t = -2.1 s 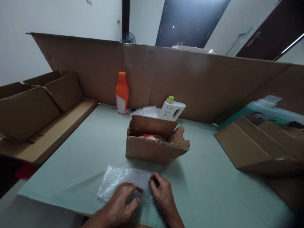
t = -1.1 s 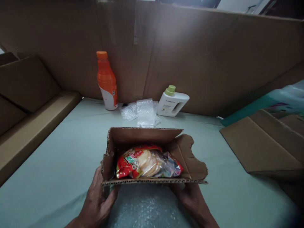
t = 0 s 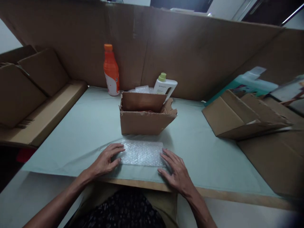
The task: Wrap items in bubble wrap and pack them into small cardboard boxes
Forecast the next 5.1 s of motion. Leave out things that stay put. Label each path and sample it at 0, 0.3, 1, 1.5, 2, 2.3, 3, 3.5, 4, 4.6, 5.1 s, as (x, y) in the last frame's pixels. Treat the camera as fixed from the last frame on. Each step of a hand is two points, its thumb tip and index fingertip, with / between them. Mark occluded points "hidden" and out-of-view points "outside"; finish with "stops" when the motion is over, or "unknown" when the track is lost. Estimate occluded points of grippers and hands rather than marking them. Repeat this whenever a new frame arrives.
bubble wrap sheet: (142, 154) (141, 153) (137, 166) (144, 160) (137, 161) (136, 157) (135, 154) (141, 168) (145, 172) (149, 164) (147, 160)
left hand: (121, 158)/(127, 150) (126, 170)/(130, 151) (123, 145)/(124, 147) (113, 163)/(120, 156) (118, 162)/(116, 167) (116, 157)/(115, 159) (118, 156)/(121, 148) (121, 154)/(122, 156) (125, 165)/(138, 159) (135, 175)/(139, 164) (136, 180)/(141, 170)
right hand: (158, 166)/(156, 154) (154, 161)/(150, 156) (158, 161)/(157, 155) (170, 186)/(168, 189) (157, 168)/(154, 166) (152, 156)/(154, 149) (149, 160)/(146, 154) (156, 170)/(156, 160) (148, 191)/(143, 186) (160, 193)/(164, 178) (149, 174)/(143, 169)

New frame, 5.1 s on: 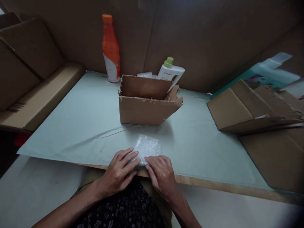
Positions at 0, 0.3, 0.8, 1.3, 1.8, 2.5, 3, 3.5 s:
small cardboard box with cracker bag: (147, 102) (147, 102) (147, 102) (147, 102) (150, 102) (148, 98) (145, 107) (127, 99)
bubble wrap sheet: (147, 149) (145, 150) (140, 150) (147, 157) (207, 98) (133, 90) (132, 96) (110, 86)
left hand: (134, 168)/(140, 159) (138, 150)/(141, 146) (140, 158)/(142, 148) (142, 163)/(147, 156) (128, 108)/(133, 104) (128, 108)/(132, 97) (131, 110)/(118, 95) (119, 111)/(110, 101)
right hand: (148, 164)/(142, 158) (149, 157)/(147, 150) (144, 156)/(142, 150) (151, 165)/(148, 147) (206, 107)/(211, 95) (141, 94)/(132, 82) (164, 116)/(172, 103) (153, 114)/(157, 103)

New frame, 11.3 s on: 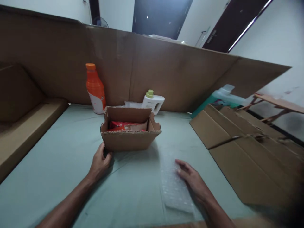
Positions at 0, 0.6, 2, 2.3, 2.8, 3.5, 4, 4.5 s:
small cardboard box with red packets: (130, 132) (135, 135) (142, 131) (141, 130) (139, 128) (142, 131) (135, 138) (135, 138)
bubble wrap sheet: (175, 181) (174, 185) (174, 185) (174, 185) (174, 185) (174, 185) (174, 185) (172, 212)
bubble wrap sheet: hidden hidden (102, 97) (81, 127) (108, 180) (116, 181) stops
left hand: (112, 151)/(111, 141) (116, 153)/(113, 137) (93, 99)/(92, 103) (81, 139)/(78, 139) (127, 208)/(127, 191) (122, 136)/(124, 135) (107, 154)/(100, 134) outside/(149, 193)
right hand: (181, 164)/(180, 158) (150, 151)/(150, 137) (157, 147)/(156, 144) (156, 146)/(155, 142) unknown

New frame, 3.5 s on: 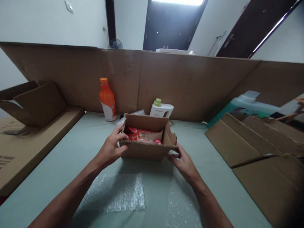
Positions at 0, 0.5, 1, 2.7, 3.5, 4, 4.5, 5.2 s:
small cardboard box with red packets: (146, 141) (138, 147) (138, 147) (141, 141) (138, 137) stops
bubble wrap sheet: (183, 203) (183, 203) outside (134, 186) (116, 217) outside outside (131, 206)
bubble wrap sheet: (116, 192) (116, 192) (116, 192) (116, 192) (112, 220) outside outside (131, 204)
left hand: (126, 144)/(128, 144) (111, 161)/(105, 141) outside/(151, 211) (120, 158)/(119, 154) (111, 206)/(101, 207) outside (123, 212)/(120, 197) (125, 178)/(125, 176)
right hand: (167, 154)/(168, 145) (179, 169)/(180, 161) outside/(186, 219) (154, 158)/(156, 155) (143, 180)/(141, 180) outside outside outside/(132, 221)

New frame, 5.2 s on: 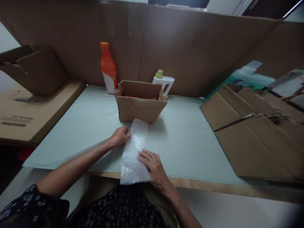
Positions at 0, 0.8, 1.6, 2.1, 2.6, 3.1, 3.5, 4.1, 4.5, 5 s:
small cardboard box with red packets: (141, 103) (141, 94) stops
bubble wrap sheet: (135, 153) (135, 157) (134, 158) (134, 156) (135, 147) (135, 147) (136, 148) (134, 144) (133, 137) (133, 134)
bubble wrap sheet: (135, 152) (135, 155) (134, 156) (135, 151) (135, 140) (134, 137) (135, 139) (134, 141) (133, 136) (133, 133)
right hand: (144, 168)/(136, 158) (153, 111)/(154, 106) (141, 128)/(143, 120) (142, 148)/(140, 142) (142, 157)/(139, 150) (140, 148)/(136, 147) (145, 150)/(135, 147) (148, 167)/(138, 161) (146, 148)/(143, 144) (139, 153)/(134, 150)

